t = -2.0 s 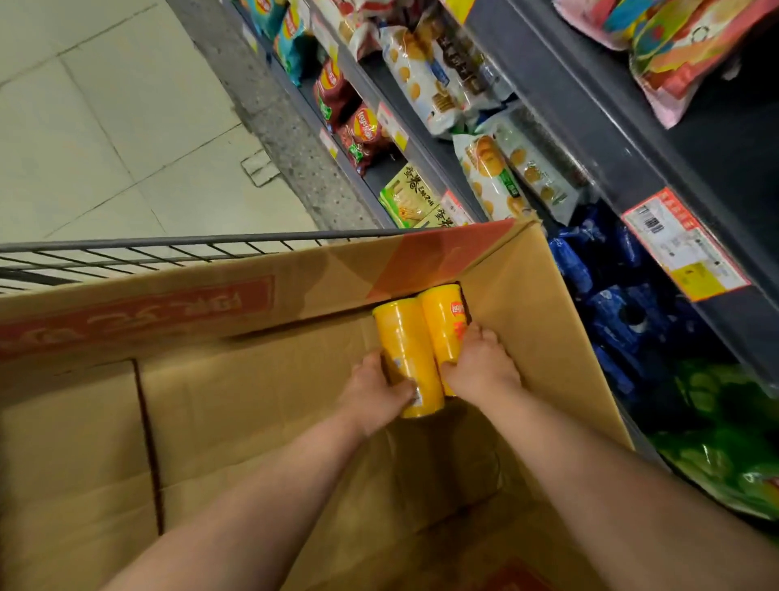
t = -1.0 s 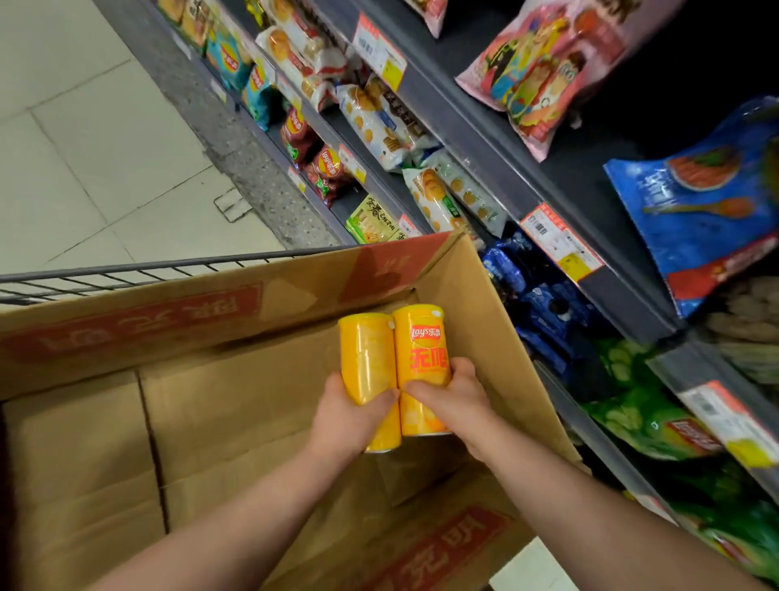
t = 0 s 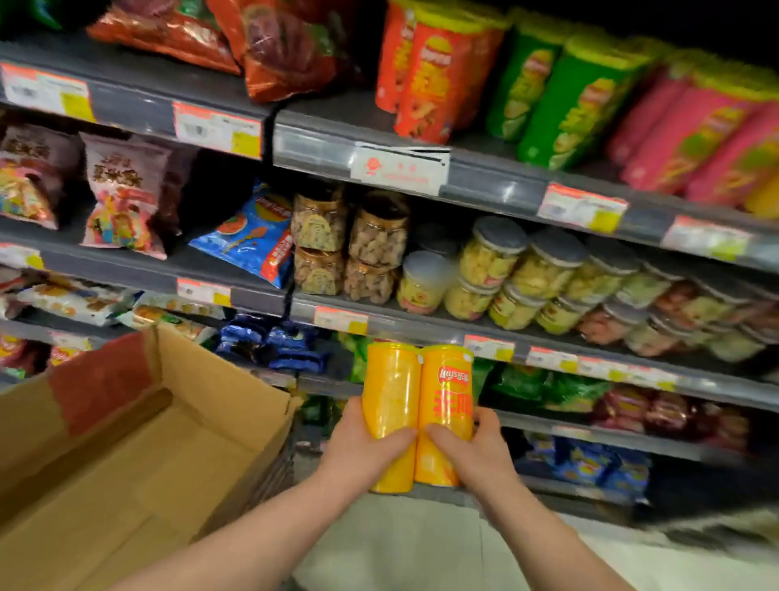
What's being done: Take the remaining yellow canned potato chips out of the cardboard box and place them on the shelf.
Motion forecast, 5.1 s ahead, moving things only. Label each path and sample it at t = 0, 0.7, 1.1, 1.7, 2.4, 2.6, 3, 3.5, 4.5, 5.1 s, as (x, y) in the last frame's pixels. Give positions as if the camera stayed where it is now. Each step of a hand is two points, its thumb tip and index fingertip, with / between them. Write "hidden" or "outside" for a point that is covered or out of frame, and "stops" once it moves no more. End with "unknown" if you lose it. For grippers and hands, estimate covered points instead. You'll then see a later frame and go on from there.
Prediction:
yellow Lay's chip can: (391, 416) outside outside outside outside outside outside outside outside outside
yellow Lay's chip can: (446, 414) outside outside outside outside outside outside outside stops
left hand: (424, 427)/(384, 395) outside outside outside outside outside outside outside outside outside
right hand: (425, 426)/(459, 406) outside outside outside outside outside outside outside outside outside

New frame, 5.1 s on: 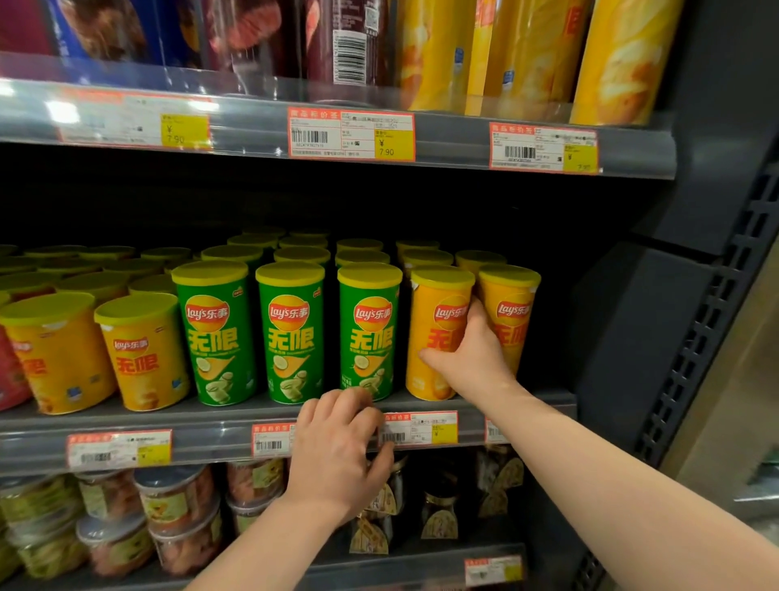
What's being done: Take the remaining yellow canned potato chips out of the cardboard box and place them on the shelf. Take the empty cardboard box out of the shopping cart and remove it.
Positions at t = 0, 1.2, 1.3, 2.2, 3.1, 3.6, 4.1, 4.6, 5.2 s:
left hand: (387, 441)/(374, 430) (405, 501)/(390, 480) (396, 513)/(392, 465) outside unknown
right hand: (415, 344)/(461, 296) (432, 465)/(425, 435) (433, 488)/(424, 455) outside unknown

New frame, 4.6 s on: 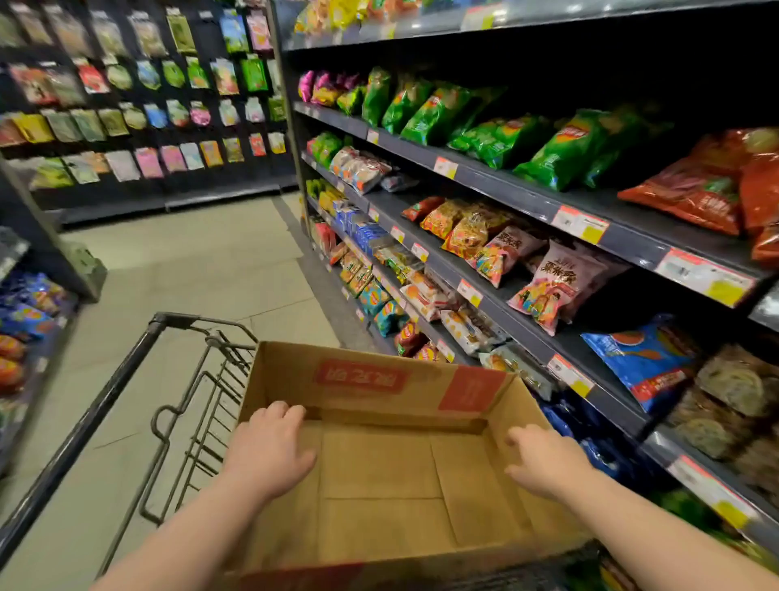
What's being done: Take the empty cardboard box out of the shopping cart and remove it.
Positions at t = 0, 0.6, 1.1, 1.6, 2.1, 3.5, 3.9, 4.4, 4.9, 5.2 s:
open cardboard box with red print: (389, 475) (389, 475) (391, 480) (388, 478) (402, 446) outside hidden hidden hidden hidden
left hand: (323, 440)/(309, 398) (283, 422)/(234, 379) (278, 421)/(234, 386) (275, 416)/(234, 390) (267, 388)/(227, 368) outside/(706, 569) unknown
right hand: (503, 460)/(501, 431) (530, 443)/(530, 425) (535, 448)/(550, 417) (529, 445)/(549, 437) (567, 420)/(596, 411) unknown

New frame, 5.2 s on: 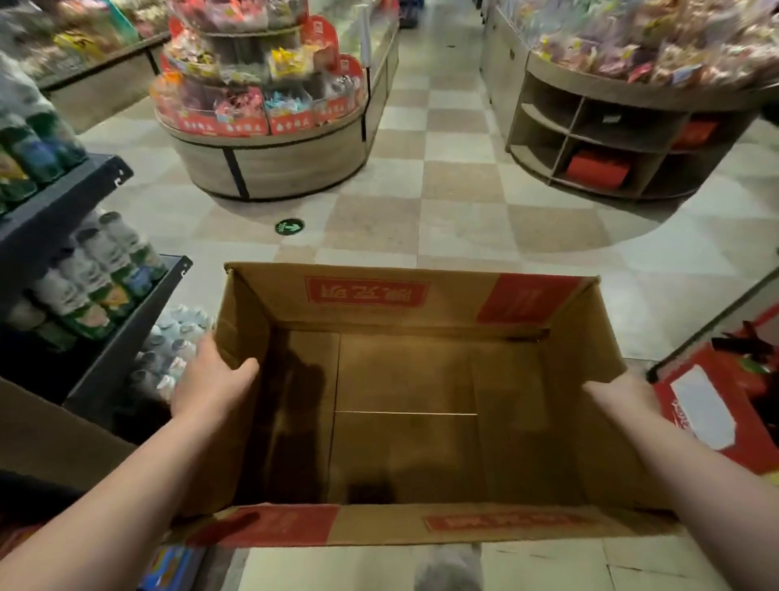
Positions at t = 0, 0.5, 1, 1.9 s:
open cardboard box with red print: (405, 408) (446, 306) (438, 323) (426, 379)
left hand: (254, 359)/(218, 338) (337, 282)/(314, 268) (350, 305)/(342, 307) (358, 364)/(354, 362)
right hand: (586, 383)/(629, 372) (561, 301)/(588, 292) (526, 323)/(545, 320) (496, 389)/(507, 389)

